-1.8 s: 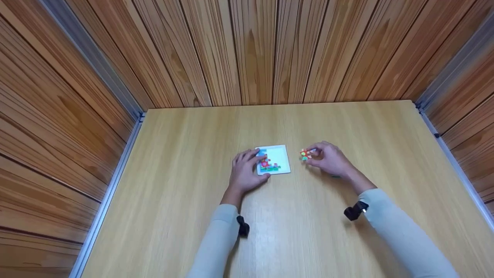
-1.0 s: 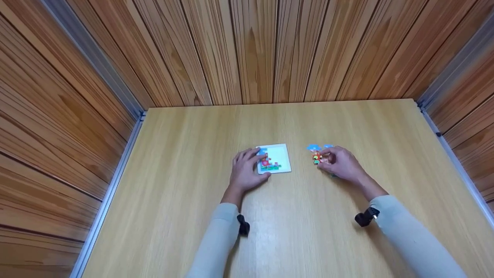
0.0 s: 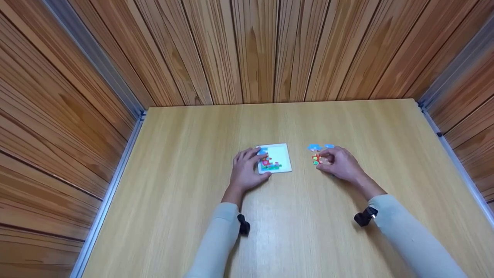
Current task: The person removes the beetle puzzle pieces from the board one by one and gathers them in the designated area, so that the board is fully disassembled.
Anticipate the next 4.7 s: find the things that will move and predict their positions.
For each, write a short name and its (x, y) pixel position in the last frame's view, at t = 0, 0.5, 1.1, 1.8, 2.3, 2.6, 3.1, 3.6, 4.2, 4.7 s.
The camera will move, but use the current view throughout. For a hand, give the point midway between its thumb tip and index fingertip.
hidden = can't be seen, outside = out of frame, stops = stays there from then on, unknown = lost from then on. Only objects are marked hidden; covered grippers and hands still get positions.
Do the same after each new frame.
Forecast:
right hand: (322, 162) (322, 162) (304, 158) (284, 159) (277, 162) (276, 162) (276, 163) (278, 162) (281, 163) (286, 162)

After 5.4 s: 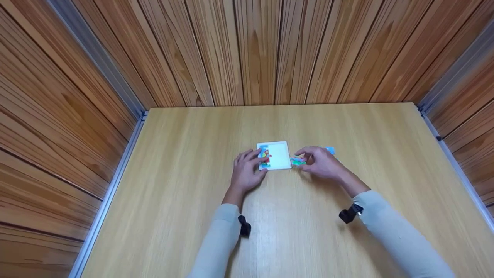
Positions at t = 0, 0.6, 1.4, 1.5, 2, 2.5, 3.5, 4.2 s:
green grass puzzle piece: (297, 161) (311, 160) (319, 174) stops
right hand: (301, 162) (314, 163) (323, 176) (323, 176) (323, 176) (323, 176) (319, 159) (300, 156)

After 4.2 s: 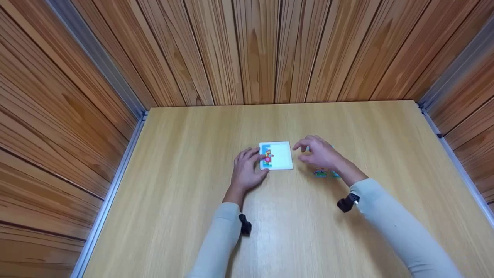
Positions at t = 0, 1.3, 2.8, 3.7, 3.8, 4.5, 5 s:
blue sky corner puzzle piece: (266, 148) (266, 148) (269, 153) (271, 152) (271, 152) (278, 149) (288, 141)
right hand: (300, 154) (275, 153) (273, 155) (274, 155) (274, 155) (280, 150) (290, 143)

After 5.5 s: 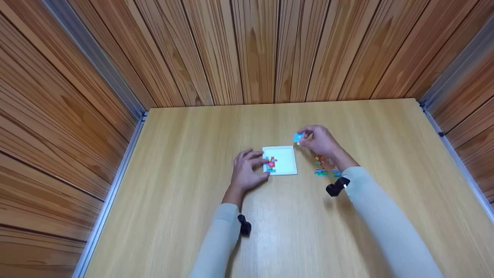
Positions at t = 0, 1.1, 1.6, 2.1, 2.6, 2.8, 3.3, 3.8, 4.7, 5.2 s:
blue sky corner puzzle piece: (298, 138) (299, 148) (300, 149) (300, 149) hidden hidden hidden (301, 148) stops
right hand: (302, 139) (303, 149) (304, 150) (304, 149) (294, 152) (289, 152) (279, 155) (271, 160) (272, 161) (275, 158)

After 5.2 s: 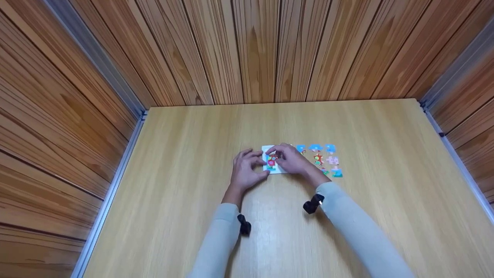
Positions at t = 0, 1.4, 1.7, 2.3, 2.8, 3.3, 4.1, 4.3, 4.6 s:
orange, pink and blue puzzle piece: (271, 159) (271, 159) (271, 159) (271, 159) (276, 156) (285, 152) (300, 149) (302, 153) (304, 158)
right hand: (275, 158) (277, 159) (277, 159) (276, 159) (280, 156) (290, 150) (305, 149) (306, 153) (309, 158)

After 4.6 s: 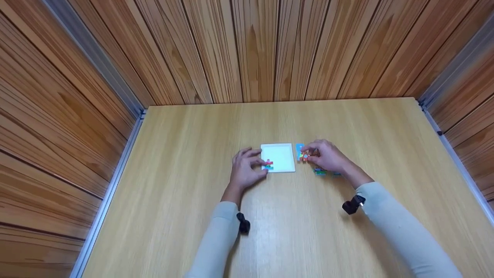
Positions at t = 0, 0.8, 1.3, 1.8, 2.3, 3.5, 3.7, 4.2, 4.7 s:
right hand: (308, 156) (308, 160) (302, 159) (287, 162) (277, 164) (273, 165) (274, 166) (273, 166) (280, 161)

